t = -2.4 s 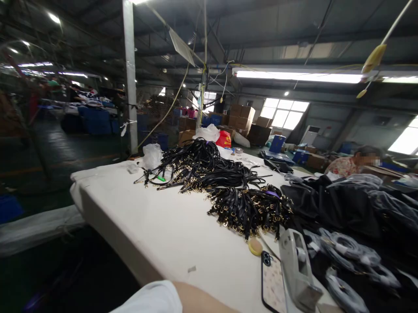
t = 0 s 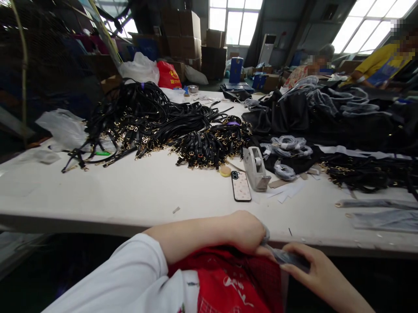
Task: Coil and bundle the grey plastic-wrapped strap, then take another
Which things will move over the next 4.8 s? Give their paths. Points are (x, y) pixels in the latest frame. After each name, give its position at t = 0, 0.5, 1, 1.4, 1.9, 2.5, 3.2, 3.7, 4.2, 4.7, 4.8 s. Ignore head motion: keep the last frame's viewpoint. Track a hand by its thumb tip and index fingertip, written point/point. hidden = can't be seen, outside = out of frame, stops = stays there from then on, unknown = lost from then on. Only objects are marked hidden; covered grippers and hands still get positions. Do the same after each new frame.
grey plastic-wrapped strap: (274, 250) (272, 245) (275, 252) (271, 238) (269, 226) (263, 244) (267, 214) (267, 216) (252, 248) (240, 271) (238, 273)
left hand: (280, 268)/(255, 247) (270, 270)/(257, 245) (280, 267)/(268, 262) (280, 234)/(270, 247) (263, 194)/(268, 219) (276, 240)/(269, 231) (268, 209)/(266, 206) (271, 208)/(269, 204) (259, 223)/(265, 216) (248, 256)/(245, 257) (250, 260)/(243, 263)
right hand: (282, 261)/(280, 258) (283, 258)/(278, 246) (276, 241)/(272, 252) (293, 240)/(278, 229) unknown

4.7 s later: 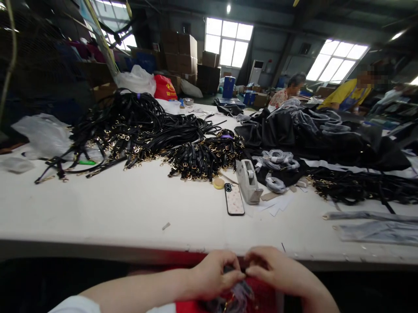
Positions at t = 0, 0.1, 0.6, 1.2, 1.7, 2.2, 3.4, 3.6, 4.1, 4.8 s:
grey plastic-wrapped strap: (235, 294) (233, 296) (237, 300) (223, 246) (227, 257) (232, 275) (236, 276) (237, 278) (230, 251) (223, 254)
white paper strip: hidden (279, 202) (279, 201) (253, 251) (235, 257) (231, 256) (242, 268) (243, 267) (238, 239) (228, 246)
left hand: (243, 276)/(239, 277) (245, 280)/(238, 284) (243, 292)/(247, 295) (229, 222)/(229, 227) (235, 234)/(234, 238) (242, 262)/(241, 263) (245, 263)/(240, 250) (247, 269)/(242, 251) (242, 239)/(247, 236) (228, 243)/(235, 240)
right hand: (250, 262)/(245, 260) (259, 218)/(256, 216) (266, 205)/(265, 208) (272, 254)/(275, 249) (245, 262)/(244, 259) (242, 247)/(244, 248) (242, 256)/(243, 258) (242, 256)/(246, 261) (243, 264)/(239, 240) (255, 180)/(255, 186)

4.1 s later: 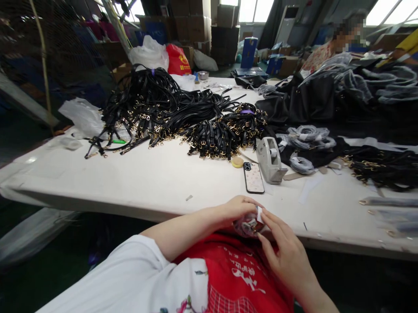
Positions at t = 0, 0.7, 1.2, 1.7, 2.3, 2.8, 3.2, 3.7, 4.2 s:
grey plastic-wrapped strap: (250, 223) (242, 225) (252, 212) (254, 202) (271, 199) (282, 202) (277, 206) (261, 220) (298, 197)
white paper strip: (259, 214) (249, 219) (257, 209) (261, 197) (273, 202) (280, 202) (274, 204) (278, 205) (311, 190)
left hand: (262, 214)/(267, 212) (248, 217)/(255, 214) (259, 206)/(260, 202) (260, 195)/(262, 190) (275, 211)/(281, 195) (278, 217)/(288, 202) (275, 207)/(280, 197) (264, 200)/(268, 200) (237, 194)/(239, 189)
right hand: (263, 236)/(259, 215) (278, 159)/(277, 166) (286, 181)/(284, 187) (262, 204)/(257, 212) (262, 205)/(258, 204) (267, 205)/(267, 212) (270, 210)/(270, 196) (266, 213)/(259, 210) (312, 198)/(304, 196)

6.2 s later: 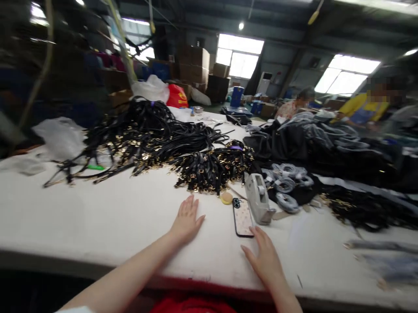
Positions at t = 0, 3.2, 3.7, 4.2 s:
grey plastic-wrapped strap: hidden (323, 283) (286, 268) (287, 278)
right hand: (246, 246)/(249, 230) (289, 267)/(289, 273) (289, 301)/(289, 303) outside

